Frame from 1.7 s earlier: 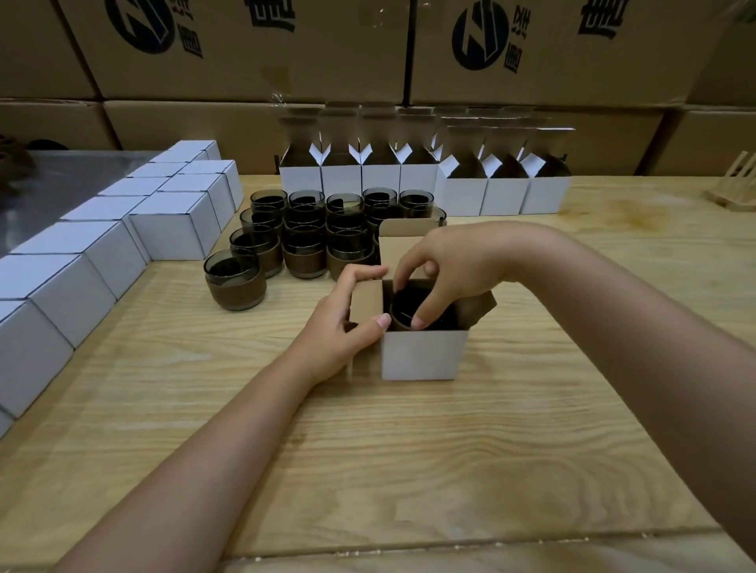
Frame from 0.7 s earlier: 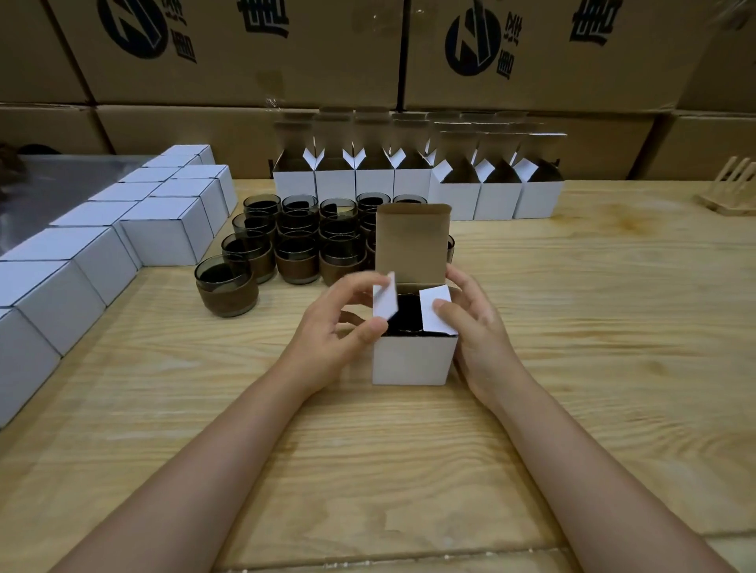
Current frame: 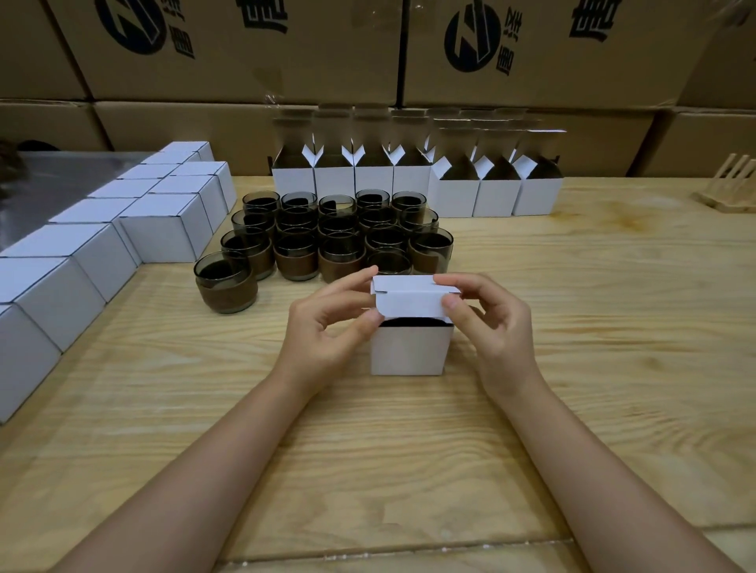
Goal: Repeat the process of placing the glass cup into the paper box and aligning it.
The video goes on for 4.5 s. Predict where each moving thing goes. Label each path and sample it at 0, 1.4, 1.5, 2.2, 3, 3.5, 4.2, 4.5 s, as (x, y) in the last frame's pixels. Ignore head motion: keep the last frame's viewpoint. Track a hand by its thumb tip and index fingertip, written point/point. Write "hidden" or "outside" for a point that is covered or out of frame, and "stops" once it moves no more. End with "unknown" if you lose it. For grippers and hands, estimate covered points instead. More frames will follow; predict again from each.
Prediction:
small white paper box: (412, 328) (410, 322) (406, 322) (137, 298) (171, 224) stops
left hand: (382, 309)/(385, 288) (405, 311)/(403, 299) (430, 321)/(403, 307) (129, 285)/(108, 300) (142, 260)/(160, 210) (350, 275)/(354, 273) (359, 307)/(357, 308) (360, 306)/(358, 305)
right hand: (443, 296)/(434, 283) (447, 308)/(427, 298) (449, 303)/(423, 292) (435, 312)/(419, 293) (423, 314)/(416, 289) (421, 314)/(415, 300) (460, 169)/(462, 171) (448, 170)/(452, 186)

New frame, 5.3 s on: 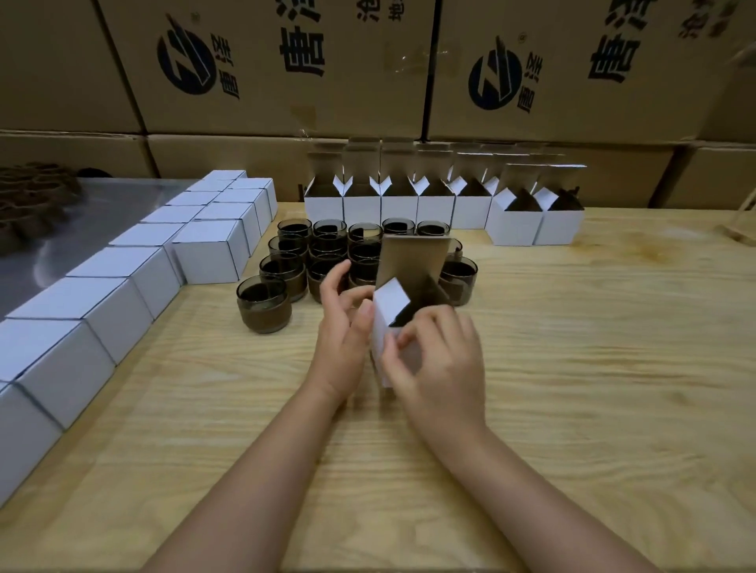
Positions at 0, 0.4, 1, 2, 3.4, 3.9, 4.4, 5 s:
small white paper box: (408, 331) (408, 346) (415, 349) (422, 359) stops
glass cup with brown sleeve: (458, 279) (458, 279) (458, 279) (458, 279) (508, 249) (425, 317) (422, 335) (416, 334)
left hand: (379, 297)/(356, 258) (401, 315)/(383, 268) (388, 318)/(418, 302) (380, 332)/(398, 289) (381, 330)/(399, 287) stops
right hand: (396, 331)/(406, 343) (425, 324)/(416, 317) (463, 319)/(446, 302) (477, 335)/(435, 296) (514, 232)/(528, 217) (424, 316)/(396, 279) (417, 343)/(393, 333) (440, 325)/(419, 295)

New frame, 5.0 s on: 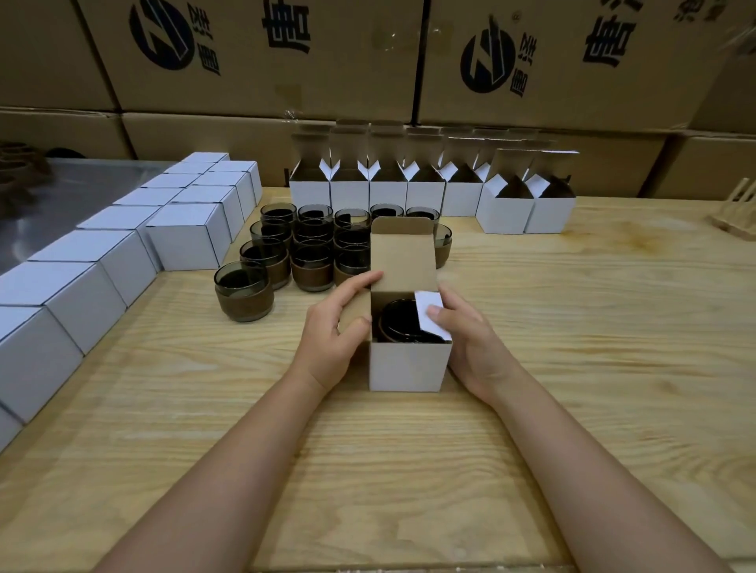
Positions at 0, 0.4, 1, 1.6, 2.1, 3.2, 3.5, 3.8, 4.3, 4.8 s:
small white paper box: (409, 348) (408, 347) (408, 345) (408, 342) (409, 342) (411, 343) (407, 335) (344, 331) (313, 327) (278, 335)
left hand: (369, 313)/(383, 270) (356, 281)/(375, 266) (381, 307)/(356, 299) (378, 305)/(363, 320) (396, 322)/(375, 281) (395, 328)/(394, 317) (440, 359)/(401, 341) (330, 382)/(308, 372) (331, 353)/(285, 293) (296, 348)/(279, 306)
right hand: (426, 312)/(405, 282) (424, 313)/(405, 281) (444, 311)/(413, 292) (435, 328)/(424, 300) (428, 330)/(423, 302) (433, 332)/(417, 303) (424, 316)/(420, 275) (416, 313)/(389, 287) (351, 369)/(356, 328) (325, 388)/(315, 360)

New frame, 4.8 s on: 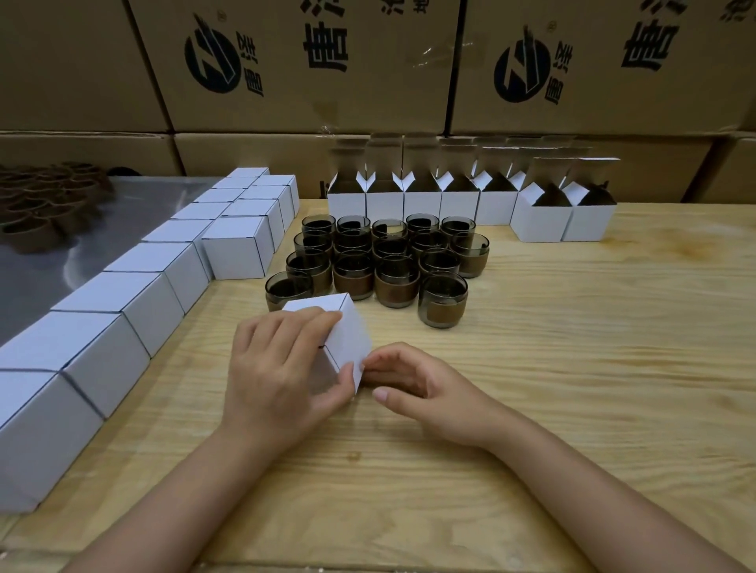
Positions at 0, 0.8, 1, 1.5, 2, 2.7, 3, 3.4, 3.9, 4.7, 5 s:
small white paper box: (331, 341) (228, 269) (241, 253) (234, 250) stops
small white paper box: (541, 216) (541, 216) (541, 216) (541, 216) (541, 216) (536, 219) (542, 237) (455, 329) (456, 343) (458, 348) (453, 356)
left hand: (347, 354)/(331, 315) (221, 290)/(234, 258) (224, 280)/(237, 238) (310, 237)/(309, 208) (416, 326)/(420, 328) (413, 329)/(417, 330) (414, 320)/(417, 327) (432, 298)/(423, 316) (437, 306)/(438, 295) (476, 322)/(445, 273) (422, 309)/(411, 262)
right hand: (373, 393)/(363, 366) (385, 370)/(372, 356) (387, 367)/(374, 355) (398, 347)/(387, 339) (518, 257)/(512, 260) (535, 209)/(539, 235) (541, 225)/(566, 243) (439, 318)/(472, 341) (489, 307)/(476, 301) (507, 309)/(518, 327) (501, 325)/(494, 320)

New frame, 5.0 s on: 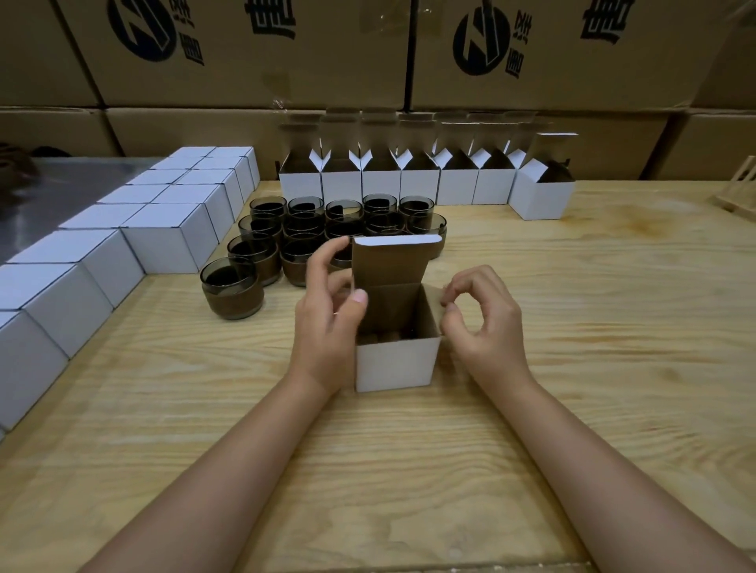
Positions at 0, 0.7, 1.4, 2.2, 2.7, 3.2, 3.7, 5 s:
small white paper box: (397, 343) (395, 344) (386, 303) (395, 353) (402, 357) (401, 353) (399, 351) (398, 346)
glass cup with brown sleeve: (233, 288) (233, 288) (240, 297) (389, 269) (397, 320) (397, 322) (389, 323) hidden
left hand: (362, 294)/(352, 243) (377, 314)/(370, 266) (370, 324)/(355, 273) (379, 309)/(370, 271) (382, 315)/(368, 264) (381, 314)/(367, 262) (307, 265)/(328, 265) (382, 306)/(353, 305)
right hand: (451, 307)/(444, 303) (451, 309)/(405, 273) (217, 299)/(259, 296) (372, 250)/(356, 224) (382, 337)/(375, 301) (455, 270)/(455, 231) (405, 299)/(402, 268) (429, 314)/(421, 296)

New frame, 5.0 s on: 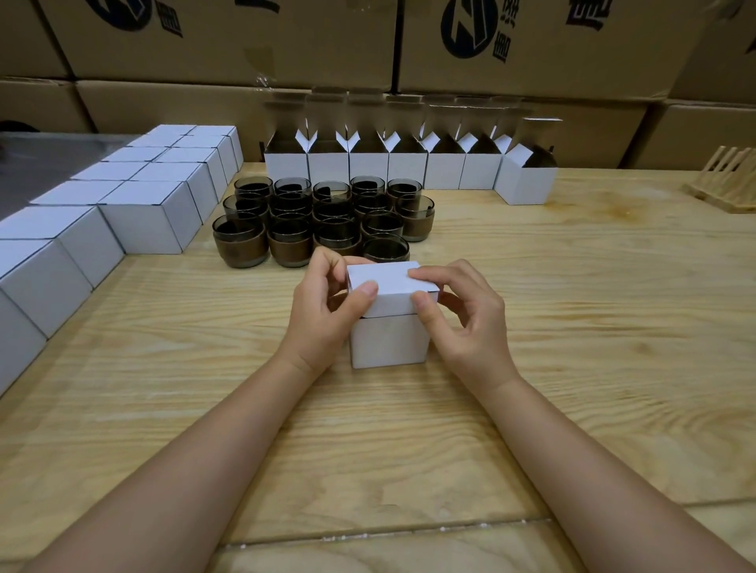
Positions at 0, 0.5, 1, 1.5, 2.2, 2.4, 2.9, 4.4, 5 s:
small white paper box: (390, 315) (389, 314) (396, 312) (294, 306) (129, 244) (133, 243) (124, 242) stops
small white paper box: (526, 178) (526, 178) (526, 178) (526, 178) (526, 178) (526, 178) (526, 178) (502, 178) (412, 279)
left hand: (373, 281)/(343, 281) (375, 292)/(356, 270) (384, 292)/(409, 272) (308, 321)/(303, 315) (136, 241)/(128, 247) (139, 237)/(132, 240) (372, 316)/(381, 309) (373, 313)/(378, 309) (416, 340)/(393, 261)
right hand: (418, 288)/(410, 272) (416, 295)/(406, 283) (419, 294)/(413, 266) (419, 281)/(403, 295) (407, 295)/(394, 301) (408, 297)/(393, 302) (413, 293)/(401, 298) (521, 177)/(519, 186) (428, 321)/(432, 318)

